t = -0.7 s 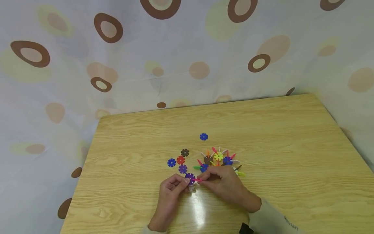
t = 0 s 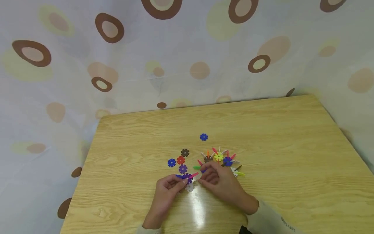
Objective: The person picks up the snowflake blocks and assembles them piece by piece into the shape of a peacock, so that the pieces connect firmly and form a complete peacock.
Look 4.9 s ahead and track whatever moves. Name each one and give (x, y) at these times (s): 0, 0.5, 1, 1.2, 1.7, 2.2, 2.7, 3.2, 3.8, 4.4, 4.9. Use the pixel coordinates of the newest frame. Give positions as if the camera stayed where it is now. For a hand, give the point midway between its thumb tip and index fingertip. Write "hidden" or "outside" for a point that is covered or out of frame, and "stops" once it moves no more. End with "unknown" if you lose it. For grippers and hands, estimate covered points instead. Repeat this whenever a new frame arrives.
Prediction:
purple and blue snowflake block assembly: (186, 177) (185, 177) (184, 175) (186, 175) (183, 175) (183, 175) (182, 172) (183, 175) (177, 191) (162, 174) (165, 174)
pink snowflake block: (195, 175) (193, 172) (191, 170) (192, 170) (190, 168) (189, 167) (186, 163) (183, 178) (178, 199) (167, 184) (172, 184)
white snowflake block: (189, 187) (189, 187) (191, 190) (193, 184) (192, 180) (189, 178) (190, 174) (194, 173) (184, 187) (170, 174) (173, 176)
red snowflake block: hidden hidden hidden hidden hidden hidden hidden (179, 182) (179, 182) (180, 183) (184, 189)
left hand: (191, 180) (189, 179) (189, 177) (190, 176) (189, 175) (189, 176) (191, 177) (183, 171) (179, 185) (165, 169) (168, 170)
right hand: (203, 176) (194, 188) (198, 188) (199, 183) (198, 179) (196, 180) (195, 174) (199, 168) (189, 179) (183, 180) (189, 185)

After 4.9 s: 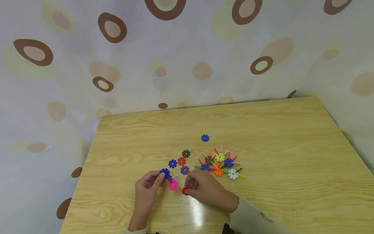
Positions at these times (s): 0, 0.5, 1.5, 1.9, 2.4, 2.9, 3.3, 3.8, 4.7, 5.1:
purple and blue snowflake block assembly: (167, 175) (182, 182) (192, 184) (194, 184) (193, 184) (192, 185) (194, 184) (191, 184) (194, 177) (201, 176)
pink snowflake block: (174, 185) (187, 196) (196, 198) (198, 199) (195, 199) (193, 200) (194, 197) (190, 197) (196, 191) (205, 190)
white snowflake block: (174, 177) (190, 189) hidden hidden hidden (198, 191) (202, 191) (199, 190) hidden hidden
red snowflake block: (185, 190) (193, 175) (199, 178) (200, 179) (198, 180) (196, 181) (198, 179) (195, 179) (202, 174) (209, 172)
left hand: (170, 171) (184, 177) (194, 179) (196, 179) (195, 178) (195, 180) (198, 179) (195, 177) (198, 174) (205, 175)
right hand: (190, 187) (200, 174) (206, 175) (208, 176) (206, 177) (205, 178) (205, 177) (213, 171) (232, 156) (227, 159)

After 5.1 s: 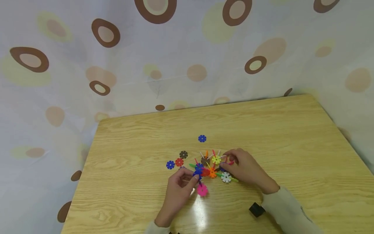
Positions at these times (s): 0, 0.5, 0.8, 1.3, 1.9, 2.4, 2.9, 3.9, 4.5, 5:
pink snowflake block: (202, 190) (203, 191) (203, 191) (199, 186) (202, 184) (203, 184) (197, 182) (201, 182) (202, 184) (202, 184)
right hand: (224, 159) (223, 161) (223, 159) (222, 159) (220, 165) (216, 162) (215, 161) (213, 161) (211, 162) (215, 160)

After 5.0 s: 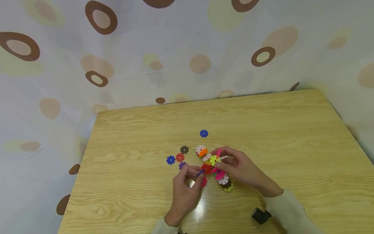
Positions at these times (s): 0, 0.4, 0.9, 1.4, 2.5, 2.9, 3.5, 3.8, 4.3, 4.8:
left hand: (207, 174) (206, 174) (208, 169) (211, 171) (212, 174) (212, 173) (211, 171) (212, 169) (217, 168) (216, 166)
right hand: (217, 158) (219, 157) (220, 158) (218, 160) (214, 165) (214, 163) (219, 157) (221, 158) (223, 162) (225, 161)

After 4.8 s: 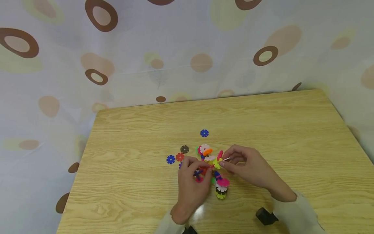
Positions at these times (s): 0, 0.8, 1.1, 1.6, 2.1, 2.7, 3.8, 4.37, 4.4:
right hand: (225, 161) (220, 163) (220, 163) (219, 165) (221, 161) (218, 163) (218, 168) (217, 166) (217, 165)

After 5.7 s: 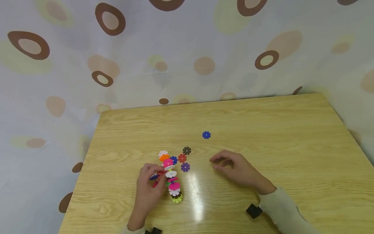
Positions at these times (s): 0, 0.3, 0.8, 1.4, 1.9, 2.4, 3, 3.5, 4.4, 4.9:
purple and blue snowflake block assembly: (155, 177) (181, 179) hidden hidden (196, 167) stops
multicolored snowflake block peacock tail: (171, 174) (196, 176) (213, 168) (213, 171) (204, 170) stops
blue snowflake block: (174, 160) (174, 160) (174, 160) (174, 160) (174, 160) (170, 161) (169, 161) (169, 164) (178, 182) (186, 185)
purple snowflake block: (185, 167) (185, 167) (185, 167) (185, 167) (185, 167) (185, 167) (185, 166) (184, 188) (189, 202) (198, 178)
left hand: (173, 172) (197, 174) (210, 166) (208, 158) (175, 158) (176, 160) (176, 161) (175, 163) (185, 181) (192, 183)
right hand: (216, 162) (222, 161) (235, 158) (236, 158) (225, 160) (182, 199) (181, 184) (186, 189) (192, 201) (200, 179)

